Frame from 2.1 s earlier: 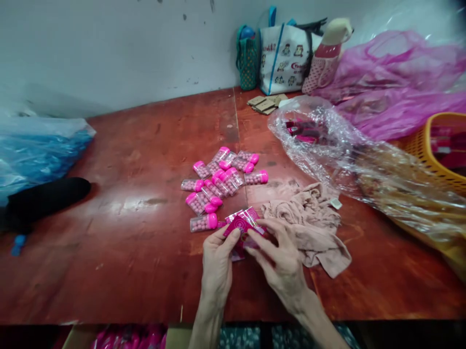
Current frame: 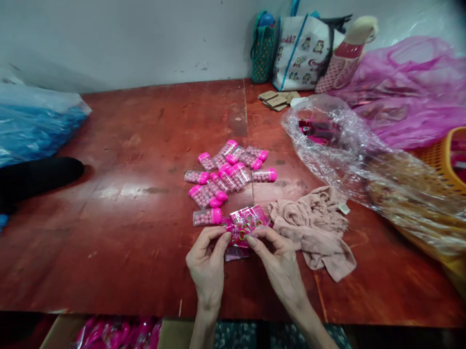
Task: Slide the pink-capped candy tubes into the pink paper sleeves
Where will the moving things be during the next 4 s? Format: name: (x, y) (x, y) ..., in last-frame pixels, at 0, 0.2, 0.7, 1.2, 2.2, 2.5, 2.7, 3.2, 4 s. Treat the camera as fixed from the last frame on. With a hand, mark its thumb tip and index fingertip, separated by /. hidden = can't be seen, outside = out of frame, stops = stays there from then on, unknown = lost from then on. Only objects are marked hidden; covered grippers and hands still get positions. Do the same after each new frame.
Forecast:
pink printed sleeve: (238, 234) (233, 236) (229, 234) (213, 237) (196, 227) (211, 228) (216, 231) (209, 229) (191, 224)
pink-capped candy tube: (218, 191) (218, 191) (218, 191) (218, 191) (228, 197) (224, 199) stops
left hand: (228, 235)/(227, 233) (222, 231)/(229, 229) (217, 231)/(221, 231) (207, 235)/(208, 232) (192, 231)/(186, 230) (207, 232)/(203, 229) (214, 234)/(211, 227) (201, 227)/(200, 225) (181, 225)/(184, 223)
right hand: (250, 237)/(247, 241) (246, 238)/(245, 245) (243, 236)/(240, 246) (230, 234)/(227, 248) (239, 200)/(233, 197) (220, 233)/(224, 223) (223, 227)/(227, 243) (228, 234)/(230, 228) (229, 202)/(229, 205)

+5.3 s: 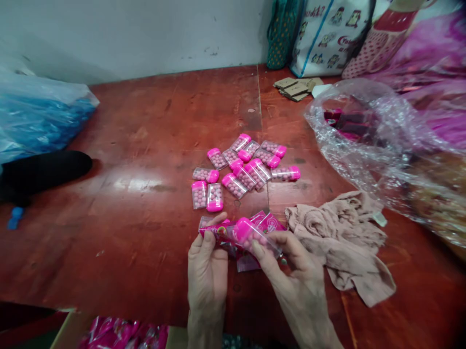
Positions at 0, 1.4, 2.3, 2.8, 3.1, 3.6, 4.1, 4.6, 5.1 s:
pink printed sleeve: (220, 233) (220, 224) (220, 224) (219, 223) (222, 221) (217, 225) (211, 230) (230, 234) (256, 237)
pink-capped candy tube: (258, 240) (255, 247) (250, 247) (248, 245) (245, 244) (243, 248) (263, 239) (288, 215) (288, 215)
left hand: (212, 229)/(218, 217) (226, 229)/(241, 224) (225, 233)/(238, 224) (219, 229)/(242, 228) (223, 226)/(242, 228) (218, 233)/(245, 234) (219, 230)/(231, 222) (232, 235)/(252, 235) (254, 245)/(251, 234)
right hand: (258, 246)/(261, 247) (256, 255)/(255, 245) (250, 255)/(245, 245) (252, 253)/(244, 245) (250, 254)/(244, 245) (248, 257)/(243, 245) (264, 250)/(260, 240) (275, 248)/(272, 227) (282, 240)/(268, 231)

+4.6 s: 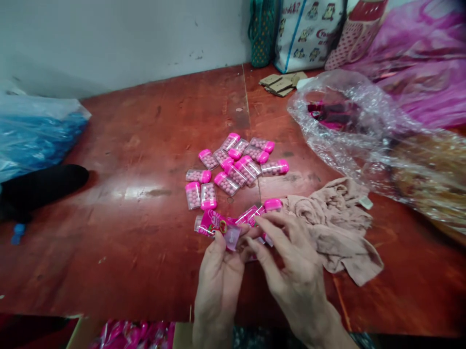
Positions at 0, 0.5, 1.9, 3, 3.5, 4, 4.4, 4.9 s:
pink printed sleeve: (221, 229) (245, 229) (234, 236) (225, 234) (227, 234) (219, 223) (221, 215) (221, 215)
pink-capped candy tube: (274, 207) (274, 207) (274, 207) (266, 229) (261, 235) (249, 236) (247, 230) (244, 229)
left hand: (223, 230)/(241, 228) (244, 237)/(241, 227) (220, 232)/(224, 232) (208, 231)/(211, 223) (215, 232)/(218, 227) (218, 223)/(219, 211) (224, 221)/(235, 215) (229, 225)/(238, 218)
right hand: (262, 238)/(258, 218) (269, 230)/(256, 223) (240, 245)/(245, 245) (264, 236)/(261, 220) (261, 245)/(253, 226) (249, 249)/(242, 223) (249, 243)/(243, 216) (249, 248)/(240, 223)

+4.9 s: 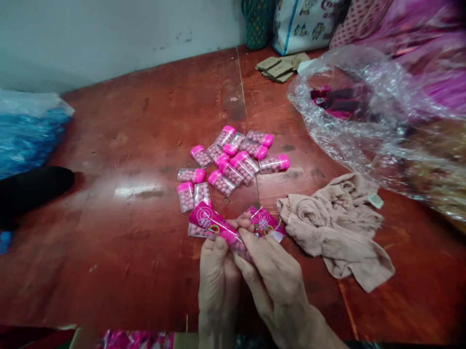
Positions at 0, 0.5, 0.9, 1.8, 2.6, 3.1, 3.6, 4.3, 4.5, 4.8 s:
pink printed sleeve: (213, 223) (209, 242) (218, 257) (210, 277) (144, 310) hidden hidden hidden hidden hidden
pink-capped candy tube: (239, 241) (241, 270) (235, 284) (210, 289) (145, 319) hidden hidden hidden hidden hidden
pink printed sleeve: hidden hidden hidden hidden hidden hidden hidden (259, 226) (256, 232) (249, 249)
left hand: (223, 234)/(234, 225) (217, 260)/(232, 243) (234, 281)/(245, 282) (217, 285)/(229, 272) (153, 314)/(159, 295) (181, 312)/(182, 289) (248, 255)/(256, 242) (258, 251)/(259, 235) (255, 258)/(257, 241) (249, 247)/(250, 239)
right hand: (246, 260)/(235, 233) (235, 280)/(228, 264) (241, 291)/(234, 300) (229, 297)/(219, 282) (244, 293)/(239, 282) (323, 224)/(315, 214) (271, 233)/(268, 235) (286, 238)/(277, 234) (282, 241)/(273, 237) (262, 266)/(253, 259)

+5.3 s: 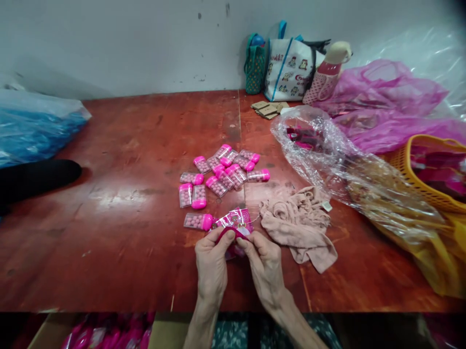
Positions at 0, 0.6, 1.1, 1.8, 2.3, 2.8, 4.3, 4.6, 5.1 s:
pink printed sleeve: (232, 236) (235, 238) (229, 241) (225, 240) (230, 239) (226, 241) (225, 252) (223, 249) (167, 251)
left hand: (235, 231)/(234, 229) (232, 231)/(231, 229) (226, 232)/(226, 235) (217, 238)/(221, 248) (222, 240)/(221, 240) (217, 240)/(223, 239) (216, 242)/(218, 250) (213, 237)/(216, 239) (149, 242)/(152, 245)
right hand: (243, 239)/(240, 252) (234, 242)/(235, 243) (236, 240)/(240, 258) (234, 242)/(233, 243) (239, 236)/(235, 239) (235, 242)/(230, 250) (236, 249)/(224, 244) (233, 246)/(221, 239) (203, 228)/(202, 218)

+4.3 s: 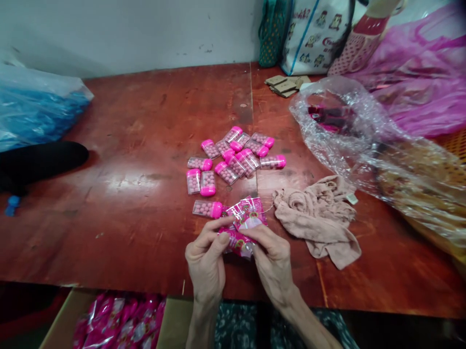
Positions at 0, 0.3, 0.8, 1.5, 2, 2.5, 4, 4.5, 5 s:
pink printed sleeve: (237, 243) (235, 239) (175, 238) (171, 238) (170, 234) (168, 232) (200, 204) (212, 196) (208, 203)
pink-capped candy tube: (208, 208) (208, 208) (203, 210) (200, 214) (192, 203) (200, 222) (229, 220) (233, 221) (232, 223)
left hand: (228, 233)/(231, 242) (224, 227)/(228, 229) (157, 229)/(161, 232) (152, 229)/(155, 234) (153, 226)/(155, 231) (151, 226)/(154, 231) (209, 198)/(219, 198) (214, 200)/(235, 200) (210, 209)/(231, 208)
right hand: (249, 240)/(237, 235) (246, 237)/(233, 229) (213, 216)/(212, 206) (199, 218)/(198, 214) (197, 225)/(190, 197) (204, 231)/(202, 200) (233, 229)/(229, 208) (237, 231)/(236, 207) (238, 236)/(236, 210)

